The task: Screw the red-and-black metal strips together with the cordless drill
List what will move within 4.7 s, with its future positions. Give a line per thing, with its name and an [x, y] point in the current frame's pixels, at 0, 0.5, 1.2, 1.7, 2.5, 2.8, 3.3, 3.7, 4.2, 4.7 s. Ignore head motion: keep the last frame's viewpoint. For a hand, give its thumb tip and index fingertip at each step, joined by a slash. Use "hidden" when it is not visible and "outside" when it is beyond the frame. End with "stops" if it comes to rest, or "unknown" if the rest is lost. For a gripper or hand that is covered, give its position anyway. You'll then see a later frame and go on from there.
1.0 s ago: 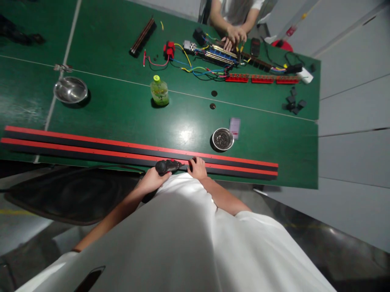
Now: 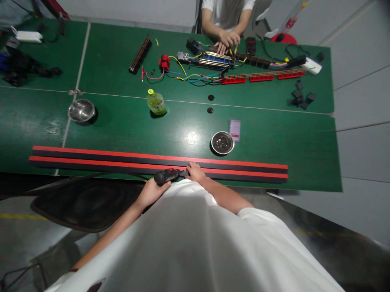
black cordless drill: [166, 177] [169, 175] [174, 173] stops
left hand: [170, 182]/[169, 177] [172, 182]/[170, 178] [176, 182]/[176, 175] [176, 182]/[175, 175] [176, 183]/[176, 174] [176, 183]/[176, 180] [178, 184]/[177, 178] [177, 184]/[176, 180] [178, 185]/[176, 179] [180, 182]/[176, 175]

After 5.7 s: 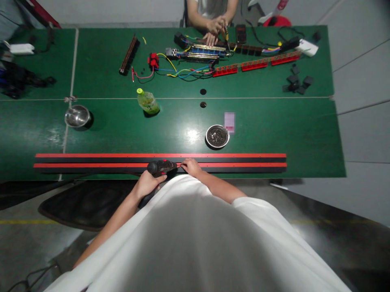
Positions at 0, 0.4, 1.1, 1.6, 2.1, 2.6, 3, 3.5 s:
left hand: [167, 176]/[165, 177] [164, 167]/[163, 170] [161, 164]/[164, 167] [163, 166]/[165, 170] stops
right hand: [181, 166]/[180, 166] [190, 159]/[189, 163] [190, 154]/[191, 158] [192, 153]/[191, 159] [193, 154]/[190, 158] stops

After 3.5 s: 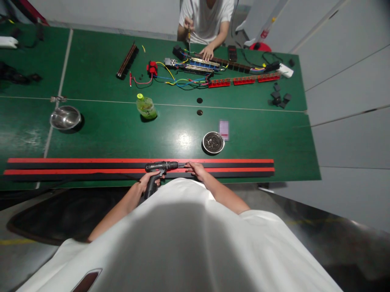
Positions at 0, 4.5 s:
black cordless drill: [158, 170] [168, 179]
left hand: [160, 172]/[162, 177] [171, 186]/[170, 185]
right hand: [189, 161]/[186, 165] [186, 173]/[186, 173]

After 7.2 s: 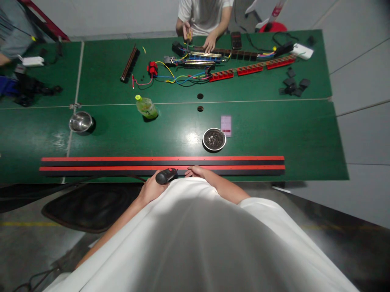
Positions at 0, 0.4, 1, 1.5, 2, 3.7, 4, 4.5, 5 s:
black cordless drill: hidden [165, 177] [127, 178] [129, 182] [130, 179] [131, 179] [129, 178] [134, 176] [134, 174]
right hand: [183, 168]/[184, 173] [184, 168]/[185, 174] [181, 167]/[179, 162] [168, 178]/[168, 162] stops

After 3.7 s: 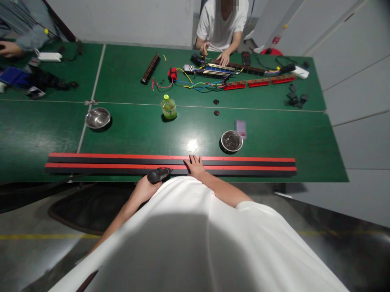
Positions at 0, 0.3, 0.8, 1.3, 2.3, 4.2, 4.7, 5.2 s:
black cordless drill: [158, 175] [155, 175] [159, 173] [160, 171] [159, 174] [153, 172] [146, 173] [146, 173]
left hand: [161, 183]/[162, 178] [159, 182]/[160, 178] [162, 179]/[162, 175] [165, 177]/[163, 177] [163, 183]/[161, 183] [159, 179]/[158, 180] [156, 178]/[152, 180] [156, 178]/[152, 180]
right hand: [188, 176]/[184, 160] [188, 176]/[184, 160] [188, 176]/[184, 160] [188, 177]/[184, 161] [183, 177]/[183, 160] [177, 169]/[172, 166] [172, 164]/[173, 168] [172, 165]/[174, 169]

